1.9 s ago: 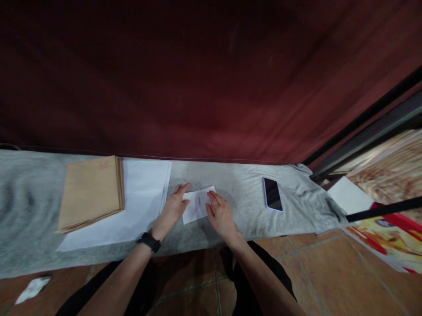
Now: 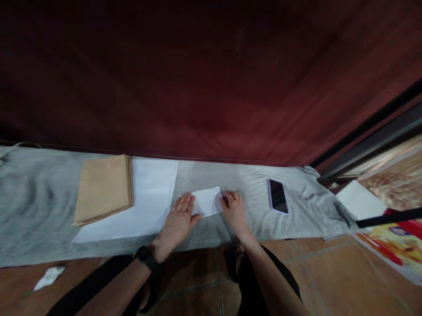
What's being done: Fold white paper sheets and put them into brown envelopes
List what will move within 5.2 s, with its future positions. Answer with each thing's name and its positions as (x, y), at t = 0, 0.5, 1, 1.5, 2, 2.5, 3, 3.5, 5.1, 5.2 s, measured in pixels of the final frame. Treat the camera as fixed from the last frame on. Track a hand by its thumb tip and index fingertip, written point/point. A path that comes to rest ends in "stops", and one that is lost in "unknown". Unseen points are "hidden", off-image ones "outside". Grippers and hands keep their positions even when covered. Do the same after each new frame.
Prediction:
folded white paper: (206, 202) (201, 209) stops
brown envelope: (103, 187) (101, 181) (92, 173) (181, 172) (194, 178) (200, 196) (201, 203) (203, 201) (207, 213) (201, 205)
left hand: (199, 214)/(194, 199) (121, 198)/(91, 192) (85, 191)/(75, 183) (193, 196)/(187, 190) (200, 200)/(196, 195) (209, 213)/(205, 183) (201, 223)/(209, 190) (201, 214)/(209, 187) (196, 220)/(213, 198) (191, 216)/(203, 191)
right hand: (223, 200)/(223, 193) (217, 206)/(223, 196) (219, 204)/(223, 195) (207, 198)/(204, 192) (216, 196)/(214, 198) (223, 197)/(221, 199) (222, 203)/(220, 203) (231, 198)/(229, 194) unknown

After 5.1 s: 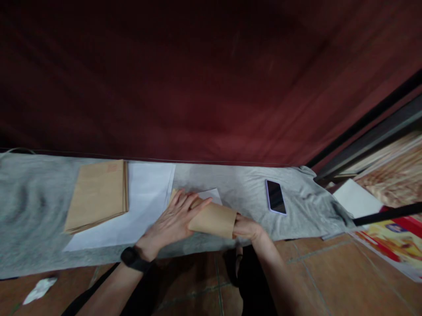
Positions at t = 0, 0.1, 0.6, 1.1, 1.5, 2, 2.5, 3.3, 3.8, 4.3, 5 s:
folded white paper: (209, 196) (209, 196) (205, 211) (214, 199) (219, 189) (217, 197) (218, 201) (220, 196) hidden hidden hidden
brown envelope: (204, 216) (197, 208) (175, 204) (174, 203) (171, 199) (173, 198) (183, 201) (190, 205) (190, 204) (191, 203) (192, 196)
left hand: (193, 223)/(210, 201) (188, 219)/(200, 193) (172, 217)/(177, 187) (171, 217)/(175, 186) (172, 212)/(171, 182) (174, 210)/(175, 181) (182, 216)/(185, 183) (188, 223)/(192, 187) (188, 221)/(193, 189) (189, 219)/(193, 196) (182, 207)/(196, 190)

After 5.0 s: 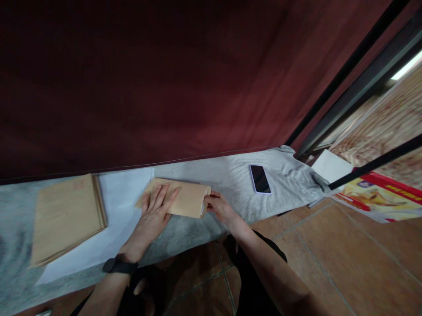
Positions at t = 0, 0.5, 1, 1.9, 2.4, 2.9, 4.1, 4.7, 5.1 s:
brown envelope: (175, 197) (175, 192) (177, 193) (178, 191) (178, 191) (179, 192) (184, 204) stops
left hand: (166, 210)/(177, 190) (181, 202)/(180, 195) (179, 202)/(181, 195) (182, 204)/(185, 196) (181, 204)/(183, 195) (182, 205)/(183, 197) (180, 221)/(167, 226) (197, 200)/(197, 188) (191, 187)/(193, 177)
right hand: (203, 200)/(202, 197) (200, 199)/(199, 198) (192, 212)/(190, 205) (189, 212)/(188, 209) (188, 211)/(188, 209) (188, 211)/(188, 210) (200, 205)/(197, 194) (191, 214)/(188, 200) (190, 217)/(190, 201)

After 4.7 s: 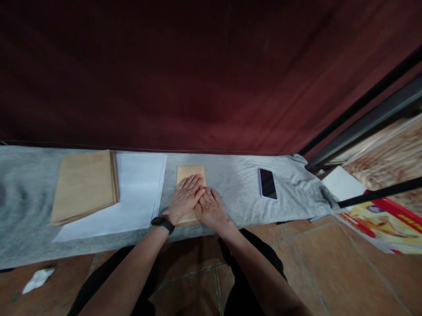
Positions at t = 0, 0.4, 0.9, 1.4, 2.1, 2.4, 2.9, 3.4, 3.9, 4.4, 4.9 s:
left hand: (204, 193)/(206, 182) (200, 179)/(202, 170) (195, 216)/(197, 199) (190, 218)/(193, 205) (178, 219)/(180, 202) (195, 218)/(200, 201) (202, 194)/(207, 185) (194, 225)/(202, 209) (196, 244)/(198, 220) (180, 230)/(180, 220) (188, 216)/(181, 202)
right hand: (196, 206)/(195, 192) (195, 208)/(197, 193) (201, 230)/(196, 207) (202, 214)/(196, 206) (200, 236)/(204, 212) (200, 234)/(203, 212) (202, 235)/(204, 212) (201, 236)/(204, 212) (196, 242)/(196, 218) (196, 238)/(204, 213) (198, 225)/(202, 209)

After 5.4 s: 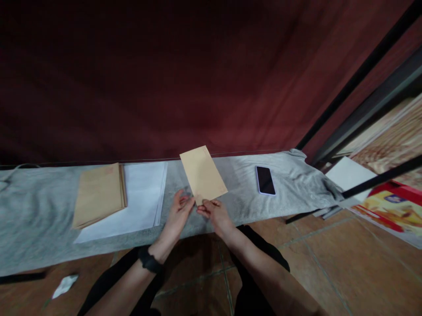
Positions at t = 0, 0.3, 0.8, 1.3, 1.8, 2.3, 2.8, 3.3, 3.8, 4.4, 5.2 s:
brown envelope: (203, 175) (192, 188) (188, 193) stops
left hand: (197, 197)/(190, 191) (193, 205)/(189, 200) (178, 203)/(175, 196) (198, 178)/(200, 170) (197, 205)/(202, 194) (198, 235)/(200, 216) (205, 230)/(207, 214) (207, 231)/(208, 213) (205, 227)/(207, 215) (195, 221)/(200, 216) (198, 182)/(198, 172)
right hand: (202, 198)/(203, 205) (195, 207)/(188, 217) (190, 223)/(190, 205) (190, 222)/(190, 205) (193, 222)/(195, 208) (198, 217)/(192, 209) (178, 200)/(174, 194) (186, 179)/(188, 170) (197, 193)/(197, 182) (199, 217)/(196, 204) (199, 230)/(194, 213)

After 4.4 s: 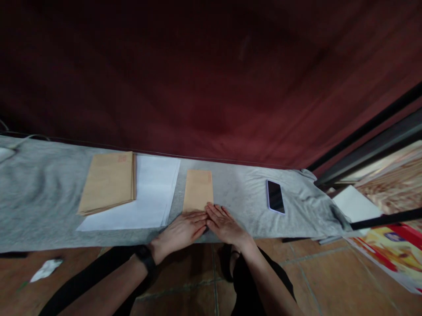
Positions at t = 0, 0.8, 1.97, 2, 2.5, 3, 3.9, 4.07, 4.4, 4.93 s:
left hand: (205, 227)/(210, 222) (210, 186)/(210, 176) (202, 238)/(202, 215) (202, 238)/(202, 215) (202, 217)/(204, 204) (208, 203)/(210, 191) (206, 216)/(208, 202) (209, 230)/(208, 209) (211, 239)/(211, 212) (212, 239)/(212, 213)
right hand: (208, 223)/(205, 209) (207, 237)/(202, 218) (213, 210)/(211, 217) (213, 210)/(211, 217) (209, 213)/(207, 221) (206, 213)/(210, 226) unknown

